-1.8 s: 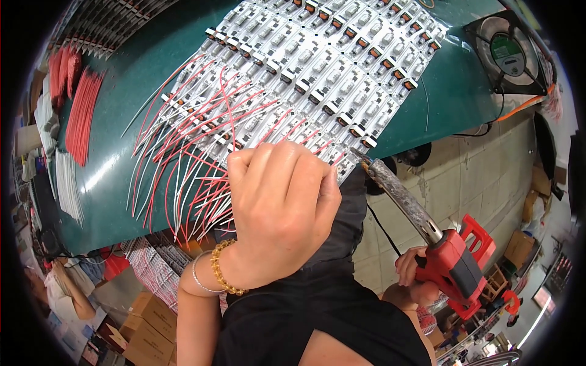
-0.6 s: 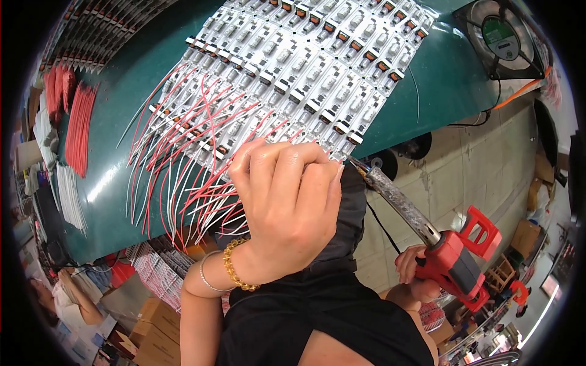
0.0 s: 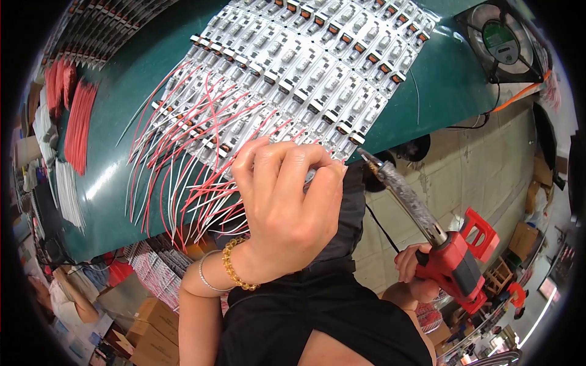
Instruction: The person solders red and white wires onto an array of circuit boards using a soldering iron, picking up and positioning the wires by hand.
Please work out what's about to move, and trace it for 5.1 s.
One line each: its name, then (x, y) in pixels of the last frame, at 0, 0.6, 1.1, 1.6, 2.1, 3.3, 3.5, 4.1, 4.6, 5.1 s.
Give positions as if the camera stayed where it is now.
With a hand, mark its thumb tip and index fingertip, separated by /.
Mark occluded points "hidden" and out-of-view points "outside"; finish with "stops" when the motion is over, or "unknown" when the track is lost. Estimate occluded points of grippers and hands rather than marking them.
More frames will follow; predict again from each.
red soldering gun: (446, 249) (463, 204) (506, 164) (461, 141) (348, 88) (323, 109) (340, 118) (414, 115) (489, 4) (415, 150)
white circuit board panel: (295, 77) (240, 121) (245, 119) stops
small bunch of red wires: hidden hidden hidden (79, 103) (139, 125) (143, 126) (143, 126) (144, 125) (122, 99) (149, 102)
left hand: (335, 172)/(326, 174) (258, 246)/(246, 215) (91, 112)/(85, 109) (84, 101)/(84, 103) (156, 105)/(151, 116) (160, 107)/(149, 118) (160, 107)/(149, 118) (161, 106)/(153, 115) (116, 97)/(122, 101) (162, 90)/(154, 90)
right hand: (435, 299)/(423, 240) (448, 270)/(433, 200) (473, 234)/(492, 172) (420, 278)/(413, 127) (355, 237)/(336, 145) (315, 229)/(325, 182) (337, 231)/(328, 185) (383, 258)/(384, 130) (478, 20)/(467, 19) (387, 270)/(378, 167)

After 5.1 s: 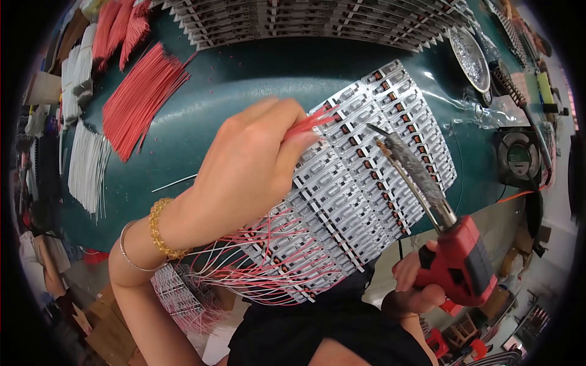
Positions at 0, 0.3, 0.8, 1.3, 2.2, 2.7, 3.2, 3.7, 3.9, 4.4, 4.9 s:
red soldering gun: (454, 236) (430, 225) (428, 223) (443, 227) (436, 232) (436, 234) (435, 238) (439, 236) (436, 235) (454, 245) (431, 244)
small bunch of red wires: (282, 137) (277, 142) (276, 147) (259, 122) (284, 154) (282, 155) (282, 155) (283, 154) (283, 155) (283, 167) (289, 166)
left hand: (305, 134)/(292, 128) (309, 135)/(298, 130) (308, 137)/(300, 135) (296, 126)/(283, 115) (317, 143)/(309, 140) (318, 141)/(309, 140) (311, 146)/(307, 143) (310, 147)/(306, 146) (314, 145)/(309, 145) (311, 142)/(302, 145) (318, 158)/(310, 159)
right hand: (432, 300)/(424, 238) (426, 299)/(405, 233) (418, 290)/(406, 236) (430, 294)/(412, 232) (426, 303)/(398, 251) (422, 300)/(408, 248) (417, 299)/(403, 247) (421, 299)/(410, 236) (420, 299)/(409, 239) (439, 307)/(424, 247) (418, 306)/(403, 256)

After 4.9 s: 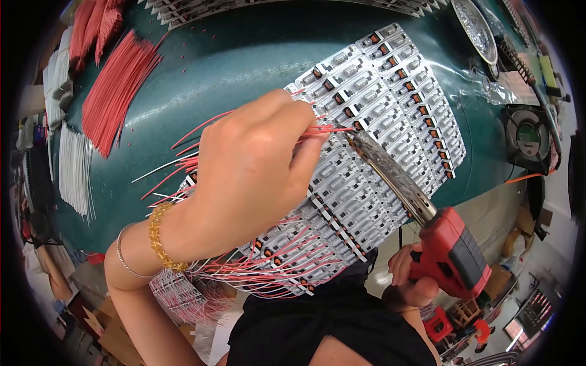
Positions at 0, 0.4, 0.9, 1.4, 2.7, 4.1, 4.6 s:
red soldering gun: (439, 227) (446, 230) (461, 237) (441, 238) (446, 246) (432, 251) (441, 252)
small bunch of red wires: (273, 145) (269, 148) (277, 153) (278, 156) (288, 164) (294, 172) (294, 175)
left hand: (306, 134)/(296, 136) (313, 134)/(298, 139) (312, 145)/(310, 142) (311, 148)/(310, 145) (323, 155)/(324, 153) (335, 170)/(331, 163) (332, 169)/(333, 164)
right hand: (425, 297)/(408, 239) (430, 296)/(415, 233) (443, 303)/(424, 233) (428, 300)/(412, 240) (433, 303)/(416, 238) (419, 309)/(404, 281) (430, 308)/(415, 249)

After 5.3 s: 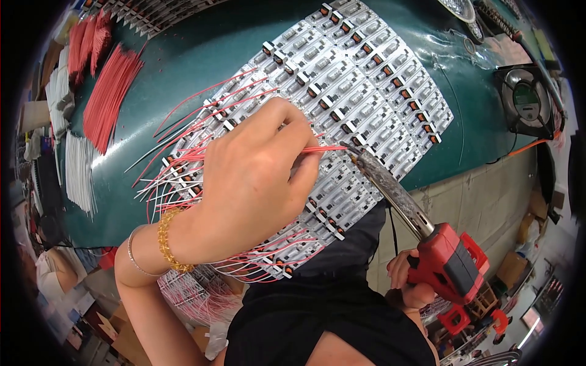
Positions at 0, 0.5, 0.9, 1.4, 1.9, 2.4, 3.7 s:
red soldering gun: (437, 242) (440, 244) (441, 240) (450, 249) (438, 252) (445, 255) (442, 259)
small bunch of red wires: (269, 154) (269, 153) (258, 151) (274, 177) (276, 180) (275, 181) (286, 182)
left hand: (302, 151)/(301, 148) (307, 152)/(299, 148) (302, 142)/(299, 140) (323, 160)/(319, 158) (318, 167)/(311, 168) (319, 164)/(310, 168) (334, 171)/(327, 170)
right hand: (429, 304)/(405, 267) (426, 306)/(410, 241) (432, 302)/(415, 231) (437, 314)/(421, 237) (429, 306)/(407, 290) (430, 312)/(414, 260) (429, 312)/(409, 280)

